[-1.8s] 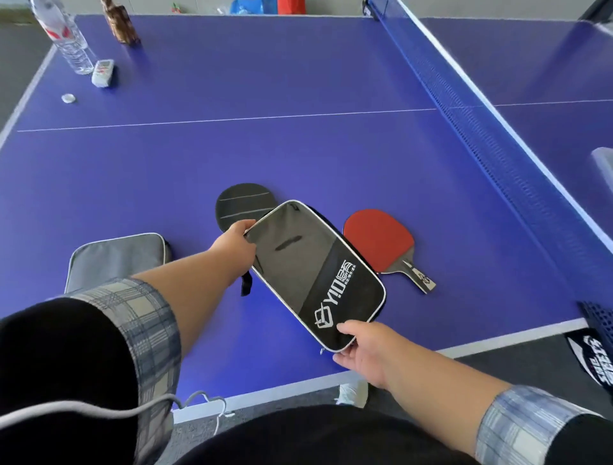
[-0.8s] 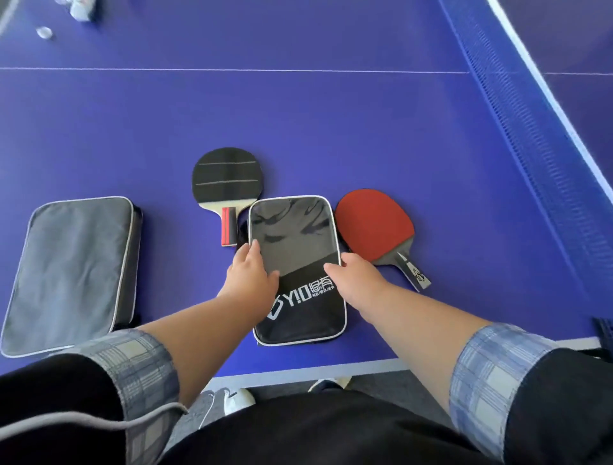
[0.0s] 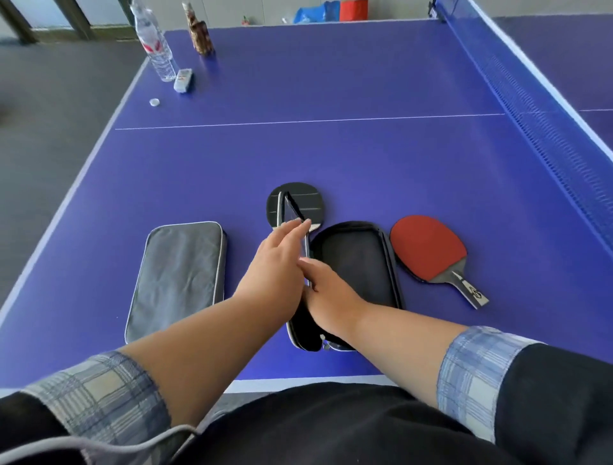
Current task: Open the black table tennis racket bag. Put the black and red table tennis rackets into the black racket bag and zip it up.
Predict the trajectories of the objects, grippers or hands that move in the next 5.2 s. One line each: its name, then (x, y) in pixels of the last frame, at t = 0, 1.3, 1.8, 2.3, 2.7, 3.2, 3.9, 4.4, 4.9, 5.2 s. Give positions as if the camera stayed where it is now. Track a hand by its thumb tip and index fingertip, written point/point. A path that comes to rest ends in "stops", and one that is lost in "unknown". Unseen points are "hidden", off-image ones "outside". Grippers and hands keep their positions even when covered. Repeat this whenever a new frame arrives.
black racket bag with clear window: (340, 283) (325, 288) (321, 284) stops
black table tennis racket: (297, 208) (297, 208) (293, 193) (306, 164) (339, 215) (361, 268) (373, 263) stops
red table tennis racket: (431, 251) (431, 251) (431, 251) (431, 251) (431, 251) (431, 251) (431, 251) (429, 243) (452, 234) (405, 230)
left hand: (288, 265)/(306, 218) (284, 217)/(278, 209) (276, 214)/(272, 214) (286, 178)/(278, 169) (316, 229)/(301, 223) (339, 286)/(326, 272) (366, 269)/(351, 258) unknown
right hand: (295, 281)/(282, 285) (334, 194)/(329, 188) (314, 206)/(315, 205) (331, 180)/(332, 177) (364, 219)/(366, 208) (377, 284)/(380, 268) (407, 264)/(414, 244) (452, 246)/(456, 233) (473, 246)/(469, 246) (434, 244)/(437, 246)

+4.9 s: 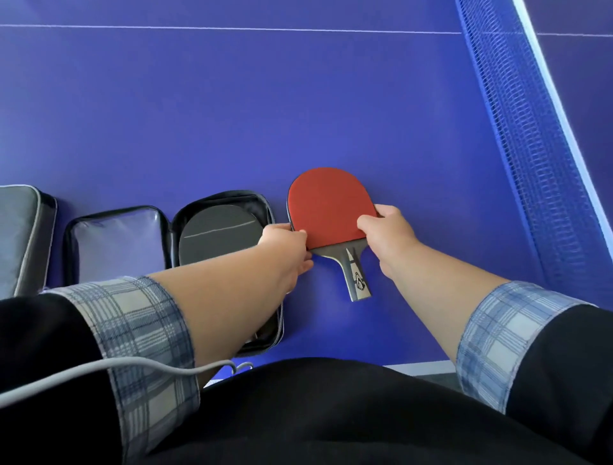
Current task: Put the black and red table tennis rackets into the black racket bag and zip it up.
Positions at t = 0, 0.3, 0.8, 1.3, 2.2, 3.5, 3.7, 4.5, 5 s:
black racket bag with clear window: (174, 254) (174, 254) (174, 254) (174, 254) (148, 299) (244, 265) (270, 243) (277, 233) (275, 232)
red table tennis racket: (333, 215) (268, 211) (223, 247) (220, 250) (199, 262) (236, 229) (247, 213) stops
left hand: (303, 233)/(309, 228) (223, 224)/(221, 218) (183, 268)/(191, 247) (182, 273)/(193, 254) (72, 291)/(79, 294) (254, 310)/(276, 276) (283, 274)/(299, 246) (298, 252)/(308, 218) (298, 254)/(308, 219)
right hand: (365, 226)/(362, 225) (307, 229)/(309, 231) (257, 260)/(261, 246) (262, 270)/(277, 242) (13, 391)/(61, 300) (299, 285)/(301, 281) (335, 234)/(332, 228) (290, 306)/(307, 315) (294, 303)/(310, 314)

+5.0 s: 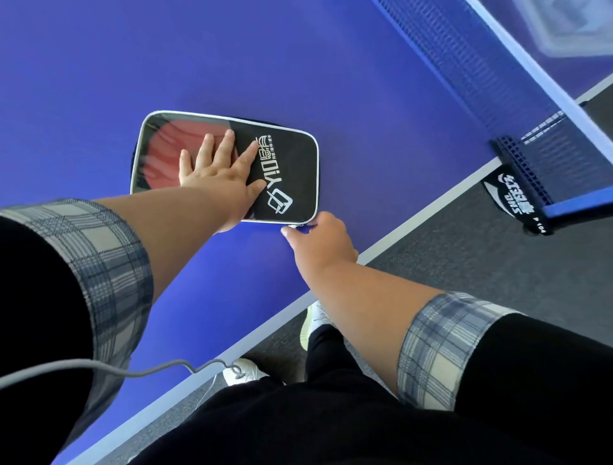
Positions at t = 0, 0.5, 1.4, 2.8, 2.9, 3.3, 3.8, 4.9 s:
black racket bag with clear window: (226, 169) (230, 171) (232, 179) (285, 181) (285, 181) (287, 185) (287, 177) (272, 163)
red table tennis racket: (182, 155) (182, 155) (182, 155) (245, 200) (241, 194) (241, 194) (248, 199) (233, 185)
left hand: (261, 177)/(252, 141) (259, 164)/(245, 133) (252, 169)/(243, 139) (248, 129)/(227, 145) (241, 122)/(236, 130) (246, 130)/(252, 138) (182, 189)/(185, 195) (232, 252)/(233, 257)
right hand: (284, 223)/(303, 228) (321, 218)/(322, 230) (315, 122)/(315, 124) (246, 153)/(266, 119) (245, 156)/(272, 117) (254, 154)/(258, 121) (255, 153)/(255, 122) (227, 178)/(212, 150)

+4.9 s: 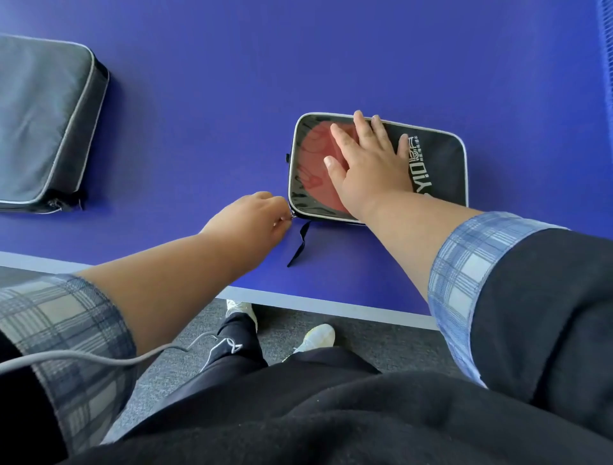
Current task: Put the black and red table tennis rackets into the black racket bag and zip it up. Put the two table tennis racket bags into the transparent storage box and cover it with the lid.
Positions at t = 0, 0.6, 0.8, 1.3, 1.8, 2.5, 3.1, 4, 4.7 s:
black racket bag with clear window: (377, 173) (379, 170) (377, 172) (367, 172) (230, 104) outside outside outside hidden
red table tennis racket: (330, 168) (330, 168) (346, 165) (335, 166) (181, 113) outside outside outside outside
gray racket bag: (43, 123) (43, 123) (43, 123) (43, 123) (43, 123) (43, 123) (54, 154) (72, 207) (50, 269)
left hand: (286, 216)/(284, 220) (302, 225)/(300, 224) (282, 187)/(271, 204) (292, 192)/(284, 173) (142, 185)/(102, 134) outside outside outside unknown
right hand: (331, 157)/(338, 126) (333, 152)/(340, 125) (408, 146)/(420, 129) (423, 193)/(431, 197) (316, 119)/(333, 101) outside outside/(31, 89) outside/(19, 61) unknown

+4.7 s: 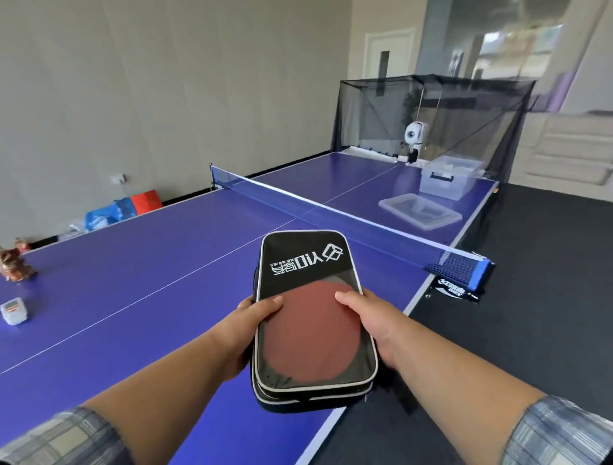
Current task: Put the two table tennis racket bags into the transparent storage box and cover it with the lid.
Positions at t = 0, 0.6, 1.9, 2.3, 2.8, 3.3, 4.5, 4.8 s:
black racket bag with clear window: (311, 309) (610, 278) (593, 174) (542, 157) (506, 141) (489, 138) (459, 156) (455, 160)
red table tennis racket: (311, 331) outside (595, 179) (545, 161) (507, 145) (490, 142) (455, 159) (452, 163)
gray racket bag: (311, 403) (586, 367) (587, 212) (543, 188) (503, 166) (491, 158) (464, 172) (463, 173)
left hand: (284, 299)/(276, 297) (558, 267)/(552, 283) (571, 173)/(570, 181) (526, 158)/(524, 165) (495, 141)/(489, 150) (479, 137)/(474, 143) (454, 160)/(442, 164) (450, 165)/(440, 168)
right hand: (336, 292)/(334, 289) outside/(600, 274) (605, 175)/(596, 179) (548, 159)/(542, 163) (513, 140)/(504, 150) (483, 141)/(481, 143) (459, 160)/(455, 164) (458, 160)/(456, 166)

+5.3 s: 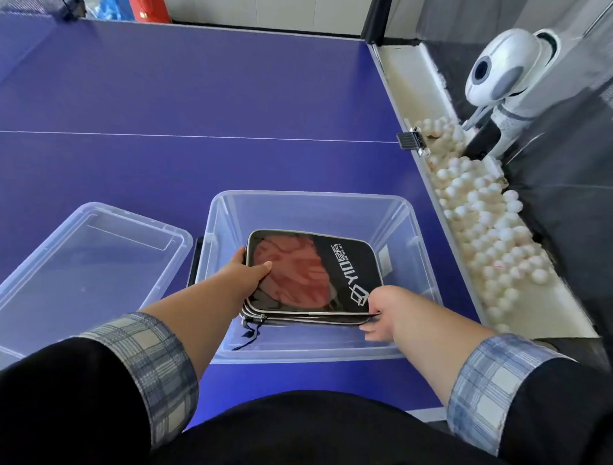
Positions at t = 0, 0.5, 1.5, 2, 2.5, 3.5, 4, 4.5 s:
gray racket bag: (308, 321) (303, 329) (275, 329) (275, 329) (275, 329) hidden hidden hidden
transparent box lid: (84, 283) (84, 283) (77, 305) (84, 290) (86, 285) (222, 221) (329, 268) (324, 278)
left hand: (271, 264)/(262, 253) (263, 256)/(249, 240) outside outside outside (152, 326)/(184, 280) (244, 364)/(297, 328) (246, 372)/(266, 338)
right hand: (374, 313)/(362, 313) (347, 253)/(363, 236) (104, 320)/(116, 324) (97, 310)/(133, 321) (103, 305)/(118, 309) (207, 279)/(225, 262) (304, 328)/(298, 325) (253, 357)/(246, 387)

